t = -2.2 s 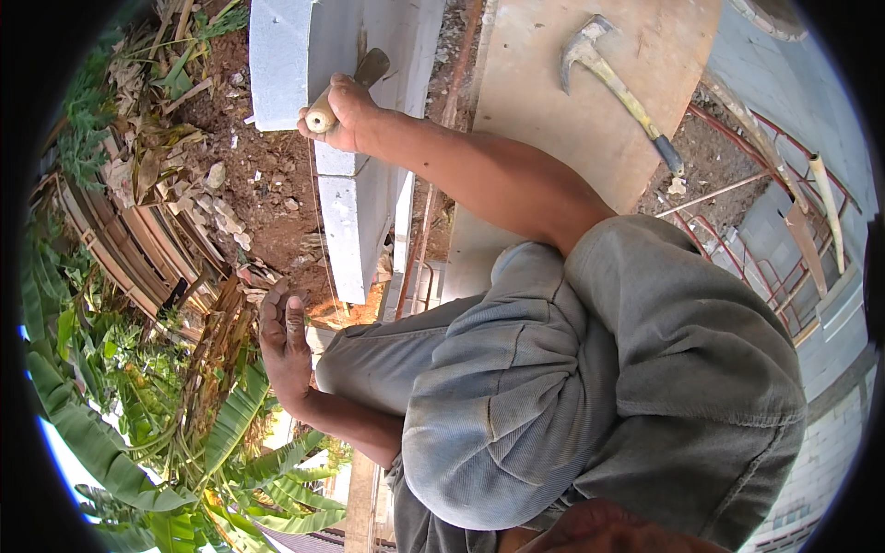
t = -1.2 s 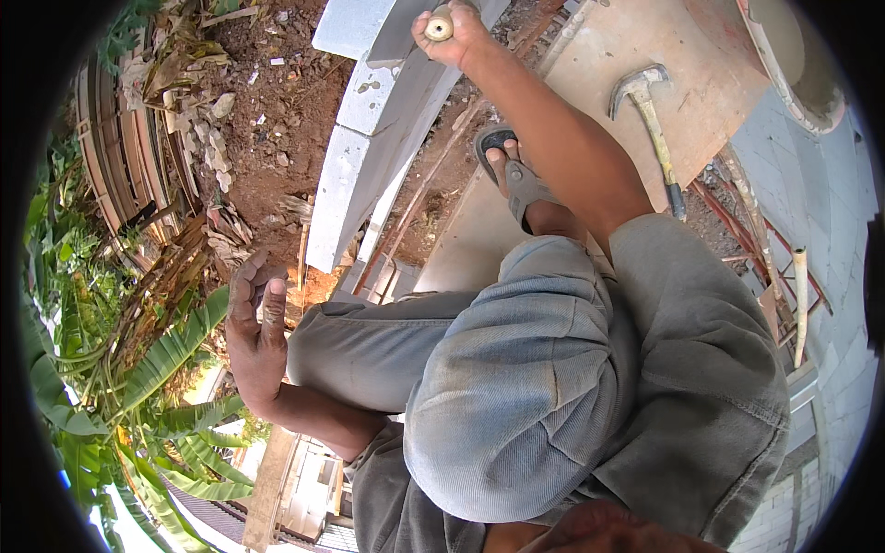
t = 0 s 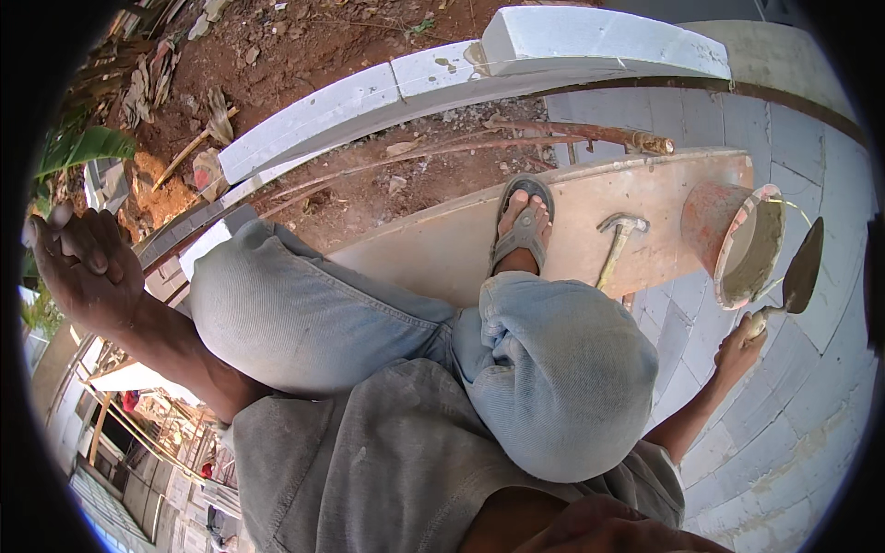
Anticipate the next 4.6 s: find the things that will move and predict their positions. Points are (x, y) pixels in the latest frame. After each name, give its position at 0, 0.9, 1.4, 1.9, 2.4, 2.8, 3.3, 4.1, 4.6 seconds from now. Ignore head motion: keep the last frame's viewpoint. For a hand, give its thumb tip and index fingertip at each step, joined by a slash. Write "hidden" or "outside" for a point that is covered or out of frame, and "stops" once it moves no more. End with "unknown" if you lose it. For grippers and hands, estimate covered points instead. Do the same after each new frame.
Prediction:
long white concrete block: (216, 243) (307, 299) (307, 312) (268, 329) (184, 208) (294, 70) (295, 78) (238, 54) (268, 358)
left hand: (43, 259)/(71, 198) (320, 388)/(329, 408) (331, 416)/(349, 429) (294, 416)/(306, 412) (144, 410)/(135, 386) (108, 202)/(117, 183) (121, 208)/(133, 178) (103, 266)/(107, 230) (241, 464)/(250, 437)
right hand: (748, 316)/(749, 321) (276, 208)/(291, 182) (207, 266)/(229, 245) (187, 319)/(181, 270) unknown

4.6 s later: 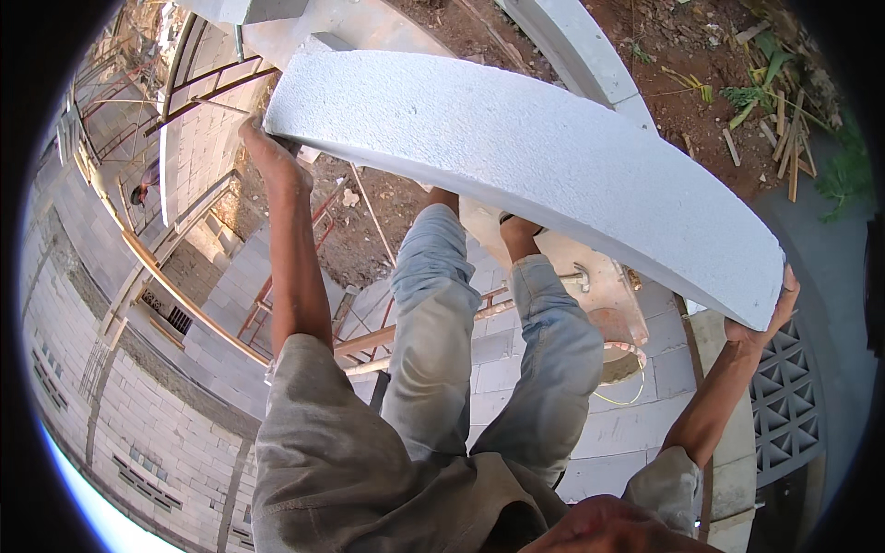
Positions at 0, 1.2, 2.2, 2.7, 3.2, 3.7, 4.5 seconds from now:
wooden-handled trowel: hidden hidden hidden hidden (603, 361) (587, 352) (570, 360)
long white concrete block: (532, 159) (442, 121) (413, 88) (427, 80) (497, 102) stops
left hand: (246, 117)/(275, 101) (335, 169)/(337, 184) (297, 213)/(325, 219) (313, 106)/(296, 140) (480, 114)/(420, 110) (608, 241)/(590, 219) (554, 228)/(534, 216)
right hand: (788, 272)/(770, 248) (515, 3)/(533, 17) (582, 20)/(580, 37) (476, 197)/(475, 209) (602, 283)/(589, 279) (571, 351)/(564, 354) (546, 360)/(545, 361)

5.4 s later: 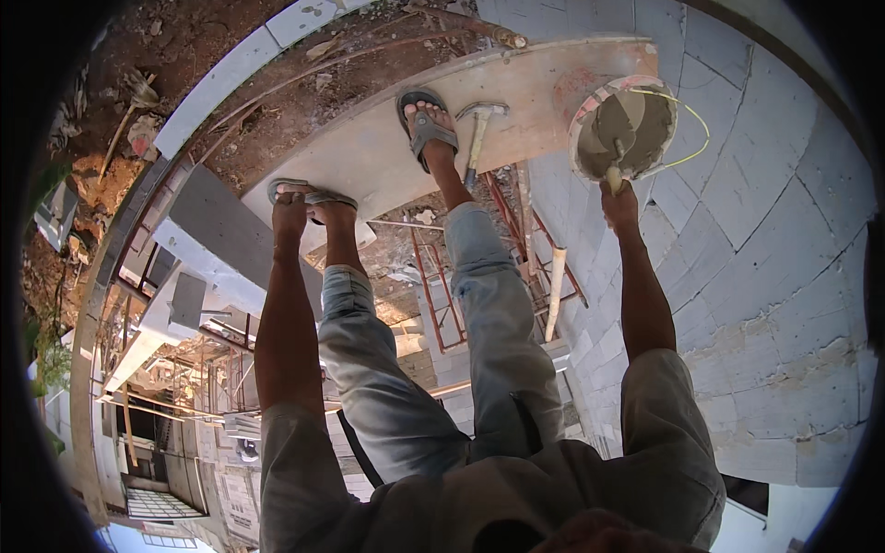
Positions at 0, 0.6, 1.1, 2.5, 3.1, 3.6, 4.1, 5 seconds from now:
wooden-handled trowel: (618, 156) (587, 178) (584, 159) (295, 209) stops
pink mortar bucket with yellow handle: (618, 124) (618, 124) (618, 124) (330, 210) (276, 255) (291, 224) (309, 218) (302, 211)
left hand: (298, 192)/(302, 196) (376, 142)/(374, 152) (341, 137)/(336, 148) (431, 295)/(421, 273) (343, 282)/(341, 274) (301, 287)/(326, 276) (315, 276)/(308, 276) (303, 281)/(304, 265)
right hand: (601, 180)/(611, 186) (575, 213)/(572, 215) (580, 181)/(578, 188) (437, 309)/(437, 297) (334, 307)/(322, 297) (361, 71)/(363, 41) (326, 53)/(309, 33) (302, 84)/(277, 69)

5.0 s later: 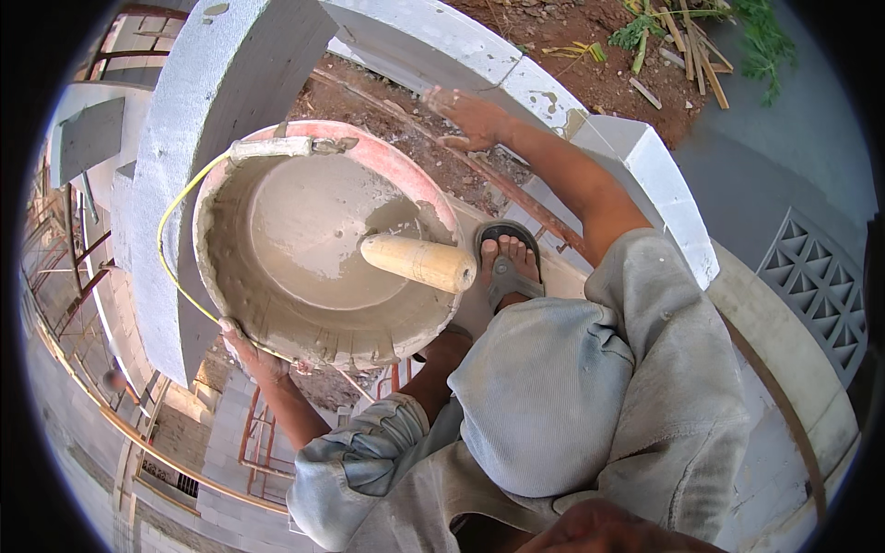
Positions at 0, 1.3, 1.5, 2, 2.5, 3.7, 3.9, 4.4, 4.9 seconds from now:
wooden-handled trowel: (394, 254) (393, 244) (404, 223) (474, 206) (449, 250) (515, 63) (518, 65) (529, 66) (569, 125)
pink mortar bucket with yellow handle: (326, 242) (338, 223) (348, 231) (363, 226) (353, 224) (322, 272) (322, 272) (321, 268) (329, 258)
left hand: (221, 314)/(232, 291) (260, 296)/(247, 278) (274, 298)/(271, 280) (281, 294)/(286, 281) (270, 305)/(265, 285) (263, 346)/(264, 326) stops
right hand: (448, 127)/(452, 86) (421, 246)/(416, 206) (467, 208)/(458, 184) (582, 265)/(573, 214) (544, 302)/(547, 256) (525, 113)/(539, 89) (530, 116)/(541, 90) (537, 117)/(552, 93) (560, 179)/(565, 168)

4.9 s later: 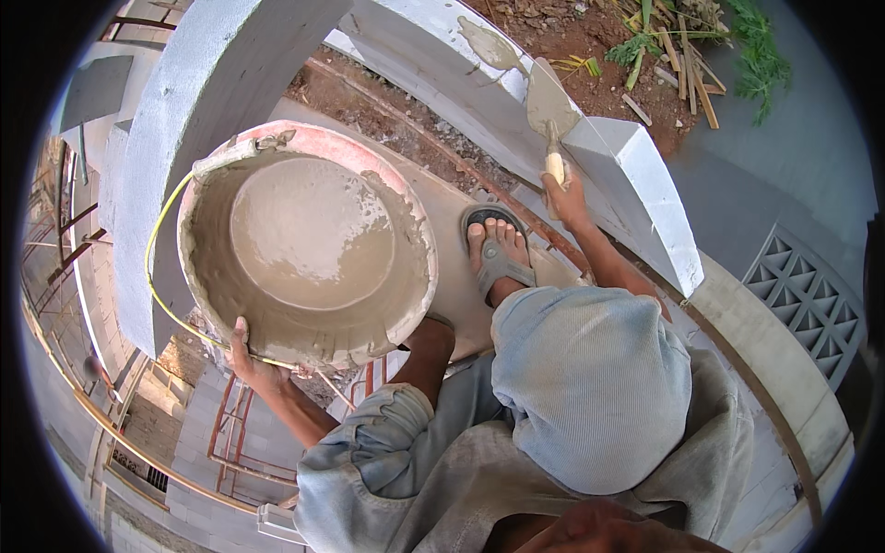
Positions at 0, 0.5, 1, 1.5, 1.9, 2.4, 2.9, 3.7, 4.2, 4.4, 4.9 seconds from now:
wooden-handled trowel: (552, 122) (413, 162) (401, 221) (410, 226) (433, 228) (451, 173) (495, 74) (463, 32) (466, 37) (465, 36) (491, 49)
pink mortar bucket with yellow handle: (307, 245) (319, 234) (306, 246) (314, 235) (323, 225) (314, 230) (307, 245) (308, 262) stops
left hand: (236, 325)/(235, 306) (254, 313)/(243, 290) (244, 310)/(230, 292) (244, 308)/(234, 295) (241, 304)/(226, 296) (242, 313)/(227, 301) (236, 322)/(227, 306) (233, 329)/(231, 312) stops
right hand: (542, 174)/(547, 164) (514, 240)/(515, 176) (499, 267)/(494, 237) (509, 254)/(511, 245) (540, 269)/(526, 238) (559, 229)/(544, 210) (520, 107)/(520, 109) (476, 79)/(491, 60) (480, 76)/(496, 55) (481, 75)/(495, 53) (482, 81)/(494, 79)

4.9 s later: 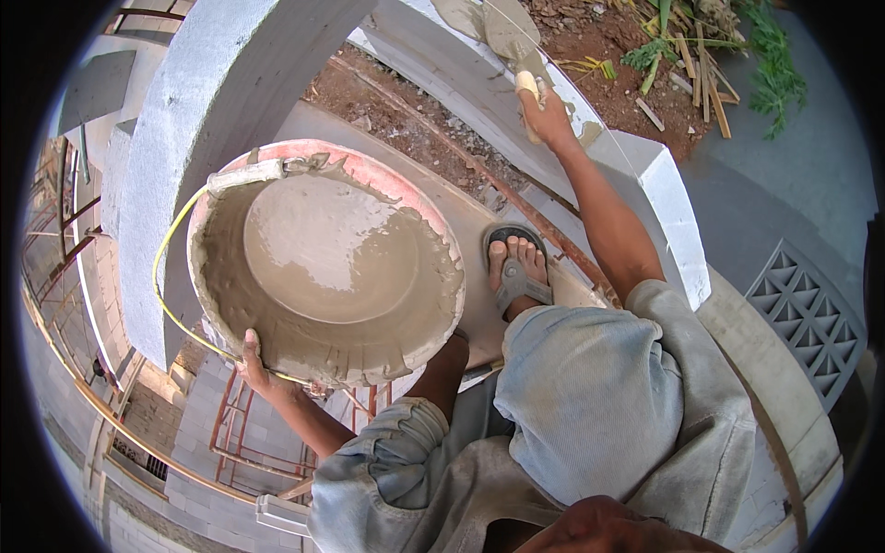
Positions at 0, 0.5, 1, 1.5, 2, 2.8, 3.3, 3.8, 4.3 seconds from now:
wooden-handled trowel: (520, 55) (490, 94) (490, 73) (570, 184) (414, 167) (441, 277) (556, 196) (578, 119) (579, 120)
pink mortar bucket with yellow handle: (326, 263) (320, 268) (307, 275) (316, 266) (332, 262) (346, 244) (311, 250) (311, 248) (305, 255)
left hand: (248, 337)/(246, 319) (249, 341)/(247, 322) (239, 341)/(240, 320) (247, 338)/(241, 317) (274, 334)/(255, 316) (273, 339)/(261, 318) (243, 327)/(233, 314) stops
right hand: (510, 89)/(520, 86) (490, 130)/(504, 130) (489, 109)/(499, 113) (565, 224)/(569, 227) (554, 235)/(557, 169) (539, 332)/(537, 287) (612, 265)/(606, 242) (566, 175)/(582, 156) (569, 178)/(582, 158)

